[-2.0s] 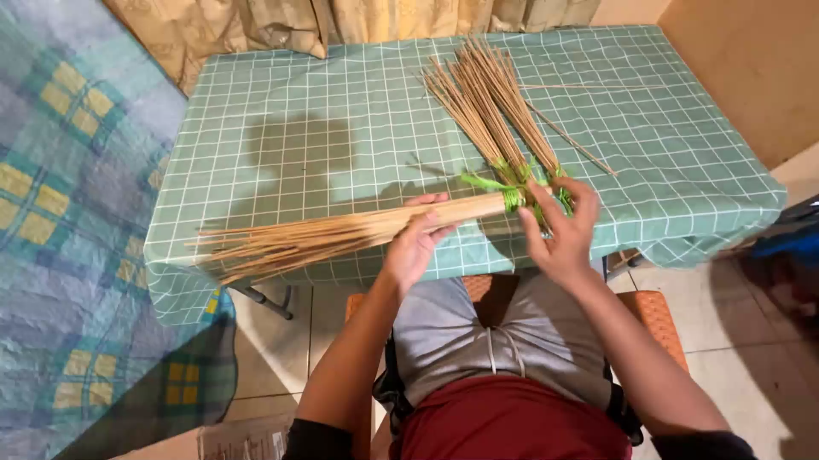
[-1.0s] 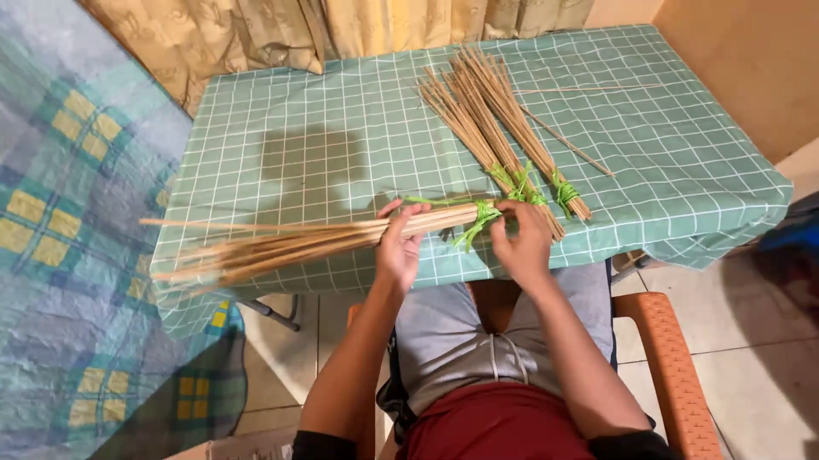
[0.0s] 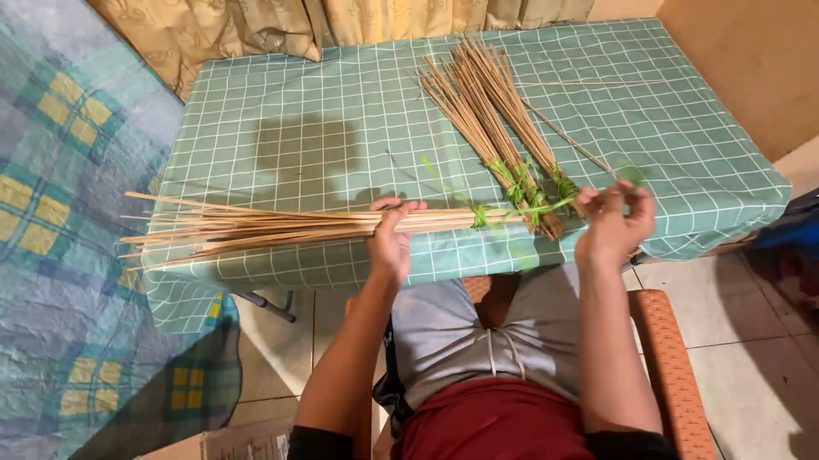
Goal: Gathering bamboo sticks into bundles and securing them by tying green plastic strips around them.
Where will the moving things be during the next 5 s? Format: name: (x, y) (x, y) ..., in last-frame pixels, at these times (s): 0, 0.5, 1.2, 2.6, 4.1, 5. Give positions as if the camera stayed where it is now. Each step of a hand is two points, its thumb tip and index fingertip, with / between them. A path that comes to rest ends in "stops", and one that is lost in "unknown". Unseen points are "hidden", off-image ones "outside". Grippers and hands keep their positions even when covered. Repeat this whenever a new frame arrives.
bundle of bamboo sticks: (330, 226) (326, 226) (318, 223) (314, 227) (319, 227) (312, 225)
green plastic strip: (518, 212) (487, 216) (487, 210) (540, 203) (647, 163) (564, 261)
right hand: (608, 192)/(624, 188) (520, 202)/(519, 191) (526, 186)/(518, 186) (594, 178)/(596, 162) (661, 78)/(638, 73) (628, 219)/(624, 166)

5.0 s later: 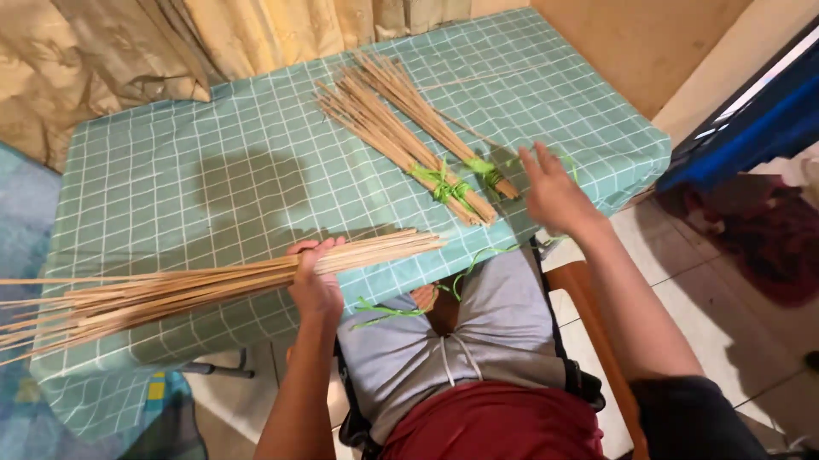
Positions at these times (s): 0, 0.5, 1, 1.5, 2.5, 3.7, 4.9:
bundle of bamboo sticks: (228, 280) (243, 278) (241, 279) (237, 277) (238, 278) (261, 273) (330, 158)
green plastic strip: (493, 252) (557, 154) (558, 186) (550, 179) (552, 139) (565, 116) (565, 116)
left hand: (317, 247)/(311, 245) (325, 249)/(319, 248) (323, 251)/(319, 249) (328, 252)/(324, 249) (330, 255)/(329, 253) (341, 245)/(335, 241) (338, 239)/(340, 228)
right hand: (539, 200)/(524, 151) (501, 215)/(500, 207) (490, 269)/(494, 259) (490, 266)/(479, 269) (521, 171)/(505, 156) (557, 147)/(564, 127) (397, 232)/(384, 188)

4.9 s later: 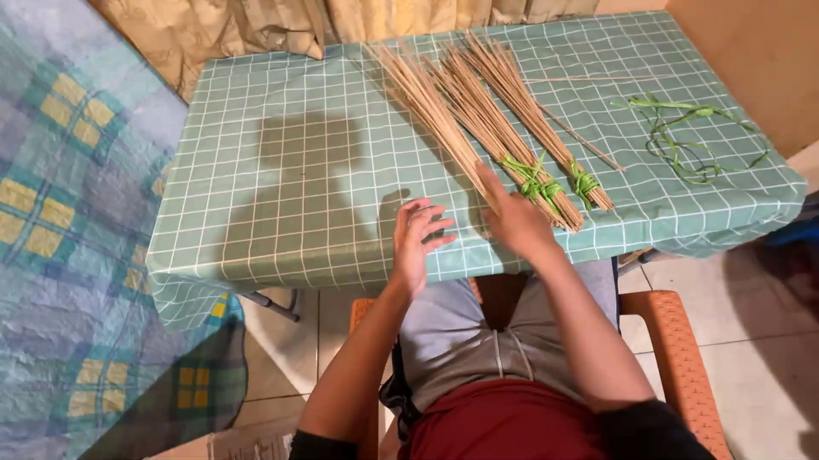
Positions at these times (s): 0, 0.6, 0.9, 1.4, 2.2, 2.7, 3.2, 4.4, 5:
bundle of bamboo sticks: (442, 130) (483, 127) (486, 121) (454, 135) (469, 146) stops
bundle of bamboo sticks: (504, 134) (504, 134) (504, 134) (504, 134) (521, 124) (569, 102) (409, 161) (361, 248) (368, 243)
green plastic strip: (543, 187) (543, 187) (543, 187) (543, 187) (543, 187) (627, 155) (536, 189) (472, 209) (475, 209)
left hand: (425, 211)/(425, 202) (423, 214)/(427, 210) (426, 215)/(429, 210) (429, 218)/(431, 212) (430, 225)/(432, 221) (432, 226)/(433, 220) (430, 212)/(439, 198) (416, 208)/(436, 211) (411, 207)/(431, 210)
right hand: (485, 217)/(481, 171) (505, 197)/(502, 163) (504, 195)/(506, 156) (479, 198)/(485, 169) (573, 203)/(583, 199) (642, 178)/(657, 173) (567, 192)/(572, 180) (489, 225)/(486, 215) (488, 219)/(494, 213)

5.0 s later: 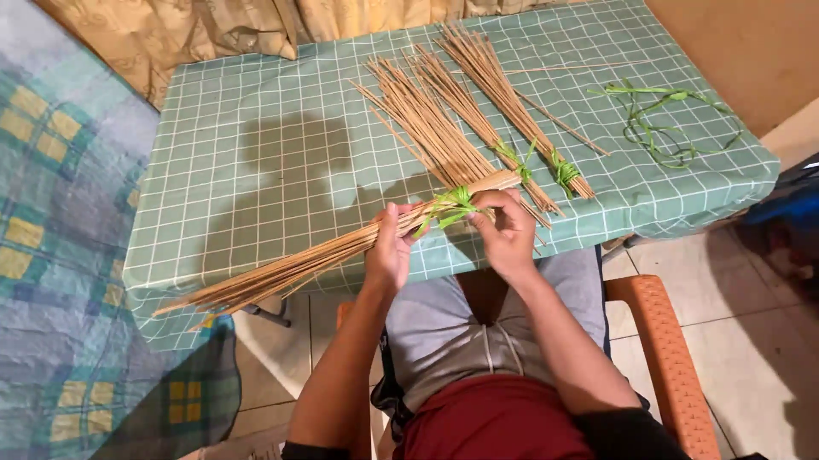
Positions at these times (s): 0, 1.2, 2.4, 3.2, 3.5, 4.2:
bundle of bamboo sticks: (348, 244) (326, 257) (349, 248) (349, 251) (352, 251) (343, 258)
green plastic strip: (454, 204) (457, 195) (467, 197) (458, 207) (470, 206) (495, 191)
left hand: (391, 205)/(412, 207) (387, 215)/(407, 222) (402, 207)/(416, 209) (403, 212)/(414, 212) (408, 214)/(416, 214) (412, 215)/(419, 215)
right hand: (469, 213)/(474, 207) (467, 210)/(475, 191) (487, 193)/(483, 183) (465, 206)/(500, 171) (479, 198)/(522, 158) (503, 185)/(550, 150)

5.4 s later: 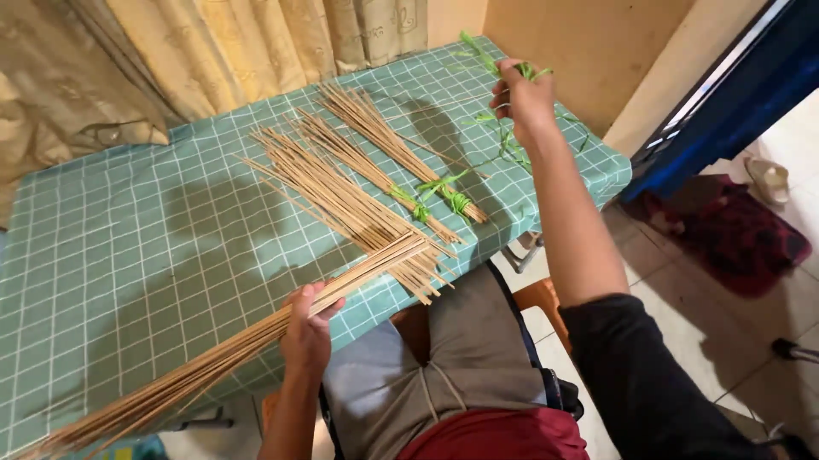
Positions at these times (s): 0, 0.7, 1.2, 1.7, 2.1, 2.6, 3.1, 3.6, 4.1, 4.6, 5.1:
bundle of bamboo sticks: (346, 207) (346, 207) (346, 207) (346, 207) (346, 207) (346, 207) (346, 207) (312, 191) (287, 157) (292, 164) (283, 206)
bundle of bamboo sticks: (237, 349) (240, 350) (242, 346) (228, 341) (208, 316) (309, 200) (319, 198) (312, 167) (280, 136) (296, 151) (296, 198)
bundle of bamboo sticks: (371, 172) (371, 172) (371, 172) (371, 172) (371, 172) (371, 172) (371, 172) (371, 172) (371, 172) (371, 172) (388, 182)
green plastic strip: (505, 74) (440, 145) stops
left hand: (309, 298)/(315, 290) (306, 293)/(318, 288) (305, 292)/(311, 295) (321, 285)/(325, 289) (321, 278)/(325, 276) (342, 283)/(340, 275) (349, 288)/(349, 281) (357, 278)/(353, 265) (329, 207)/(320, 201) (323, 223)/(305, 214) (327, 245)/(302, 231)
right hand: (503, 63)/(498, 66) (474, 158)/(488, 161) (460, 188)/(458, 186) (374, 229)/(377, 212) (341, 314)/(330, 279) (364, 225)/(357, 198) (360, 220)/(367, 197) (368, 228)/(369, 209) (355, 229)/(347, 200) (372, 220)/(374, 193) (427, 231)/(440, 215)

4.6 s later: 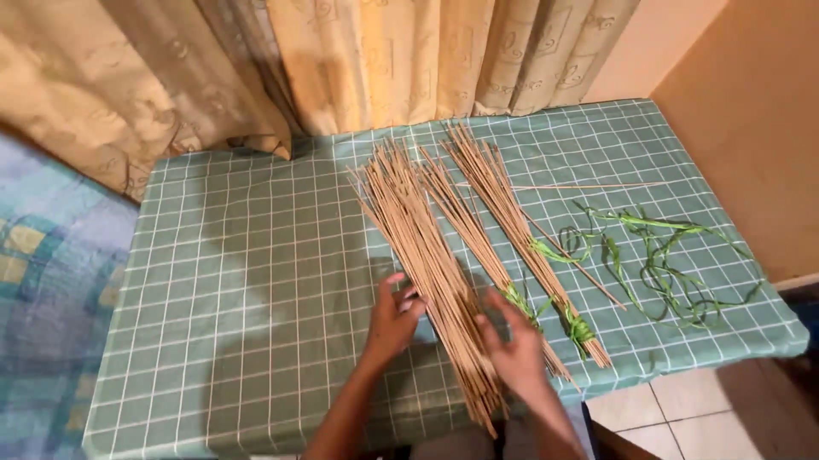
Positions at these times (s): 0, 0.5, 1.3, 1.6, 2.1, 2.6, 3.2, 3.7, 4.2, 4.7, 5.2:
bundle of bamboo sticks: (429, 281) (415, 349) stops
bundle of bamboo sticks: (440, 275) (429, 339) stops
bundle of bamboo sticks: (489, 259) (495, 255) (355, 335) (348, 362) (345, 390) (353, 377) (350, 369) (351, 381) (351, 374) (345, 375) (333, 379)
green plastic strip: (523, 310) (531, 307) (466, 384) (455, 366) (469, 378) (467, 378) (466, 376) (468, 380) (463, 373) (466, 382) (451, 357)
left hand: (425, 302)/(405, 276) (430, 346)/(406, 317) (429, 351)/(443, 355) (407, 349)/(429, 352) (439, 367)/(458, 370) (428, 366)/(452, 368) (423, 348)/(446, 356) (419, 359)/(446, 365) (401, 353)/(430, 361) (408, 358)/(435, 363) (394, 351)/(421, 350)
right hand: (479, 322)/(489, 291) (526, 331)/(545, 316) (486, 400)/(486, 386) (507, 401)/(500, 384) (478, 381)/(480, 379) (490, 380)/(487, 385) (491, 386)/(485, 390) (470, 391)/(485, 377) (476, 399)/(490, 375) (472, 401)/(474, 401) (468, 408)/(469, 409)

